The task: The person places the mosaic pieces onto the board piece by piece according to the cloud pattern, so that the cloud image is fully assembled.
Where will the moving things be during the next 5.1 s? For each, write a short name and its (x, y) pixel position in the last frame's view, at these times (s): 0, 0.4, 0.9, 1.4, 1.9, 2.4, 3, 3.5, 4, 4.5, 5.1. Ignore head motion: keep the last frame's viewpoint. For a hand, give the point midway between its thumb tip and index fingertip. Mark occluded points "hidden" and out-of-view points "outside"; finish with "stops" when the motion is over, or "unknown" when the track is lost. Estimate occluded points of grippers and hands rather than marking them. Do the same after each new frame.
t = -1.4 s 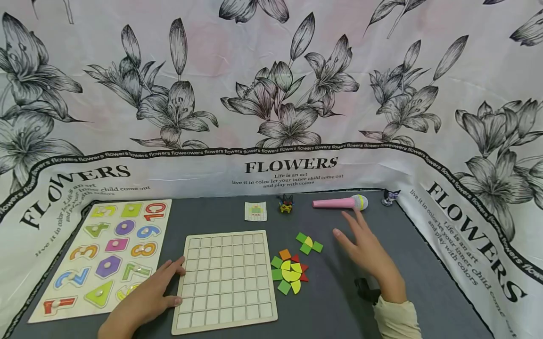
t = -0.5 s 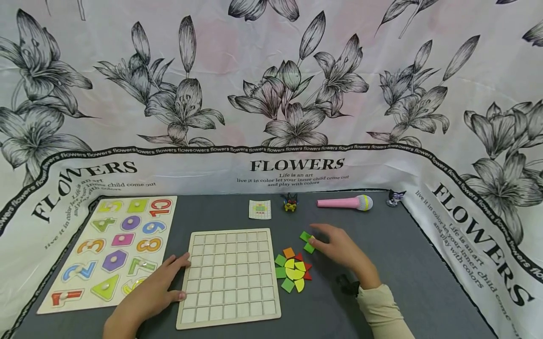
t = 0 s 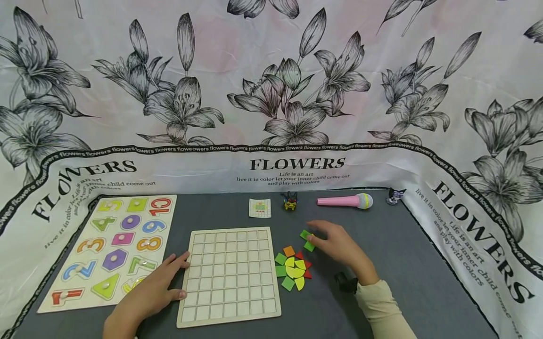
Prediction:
orange square tile: (288, 251) (288, 251) (288, 251) (288, 251) (286, 251) (285, 245) (243, 245) (230, 246) (228, 249) (229, 248) (233, 246)
right hand: (311, 229) (311, 228) (310, 232) (297, 243) (289, 249) (288, 242) (250, 241) (236, 242) (235, 244) (236, 243) (279, 234)

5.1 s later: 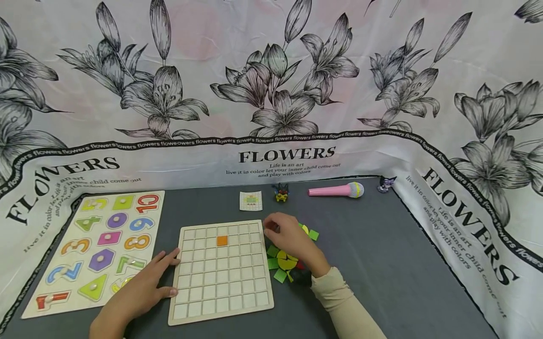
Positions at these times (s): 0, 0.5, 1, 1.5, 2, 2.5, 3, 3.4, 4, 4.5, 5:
yellow quarter-circle tile: (305, 229) (305, 229) (304, 228) (305, 226) (308, 222) (297, 217) (271, 225) (252, 230) (237, 236) stops
right hand: (268, 228) (305, 218) (307, 225) (308, 224) (312, 221) (301, 215) (274, 223) (256, 227) (240, 231) (238, 233) (238, 236)

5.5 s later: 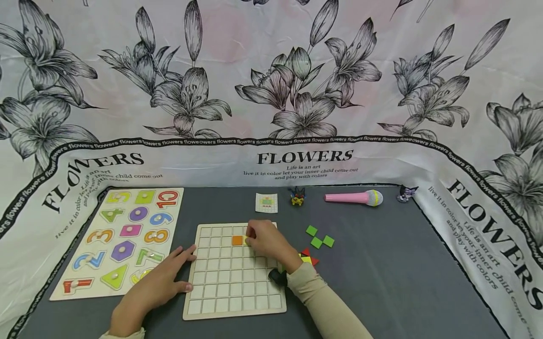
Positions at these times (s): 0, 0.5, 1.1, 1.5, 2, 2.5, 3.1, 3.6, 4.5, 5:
yellow quarter-circle tile: (295, 259) (295, 259) (295, 259) (295, 259) (295, 259) (297, 258) (288, 251) (274, 247) (257, 248) (258, 251)
right hand: (251, 239) (256, 240) (289, 244) (302, 254) (299, 257) (301, 258) (291, 248) (278, 244) (264, 246) (263, 248)

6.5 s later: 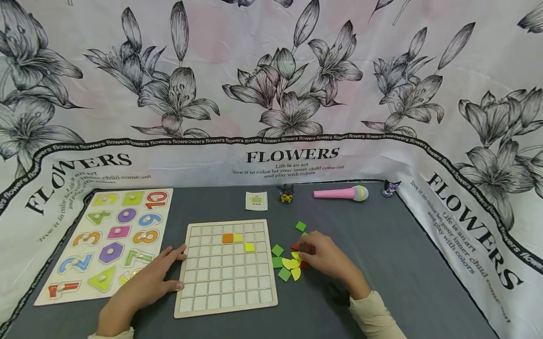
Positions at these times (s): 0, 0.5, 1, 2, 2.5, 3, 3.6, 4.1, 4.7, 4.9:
yellow quarter-circle tile: (296, 255) (296, 255) (297, 255) (300, 255) (290, 255) (272, 253) (261, 254) (251, 258) stops
right hand: (300, 251) (299, 253) (298, 255) (304, 254) (295, 253) (277, 251) (265, 249) (257, 254) stops

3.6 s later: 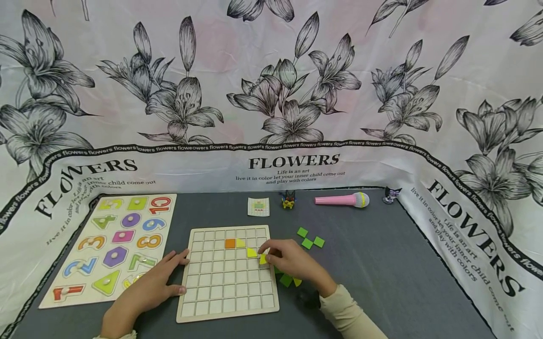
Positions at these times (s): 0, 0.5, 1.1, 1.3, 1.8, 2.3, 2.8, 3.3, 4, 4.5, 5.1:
yellow quarter-circle tile: (263, 259) (253, 263) stops
yellow quarter-circle tile: (288, 269) (288, 269) (288, 269) (288, 269) (288, 269) (288, 269) (288, 269) (288, 269) (288, 265) (277, 256) (243, 251)
right hand: (266, 254) (259, 259) (255, 259) (255, 259) (255, 259) (264, 257) (286, 254) (291, 266) (291, 265) (278, 256) (249, 250)

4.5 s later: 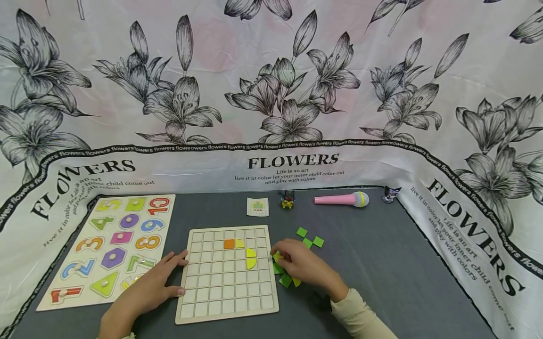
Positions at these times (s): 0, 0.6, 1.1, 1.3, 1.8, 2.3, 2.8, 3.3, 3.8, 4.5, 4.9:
yellow quarter-circle tile: (277, 256) (242, 251) (220, 244) stops
right hand: (277, 257) (248, 251) (227, 241) (224, 240) (224, 241) (227, 242) (242, 239) (272, 242) (295, 255) (297, 269) (298, 269)

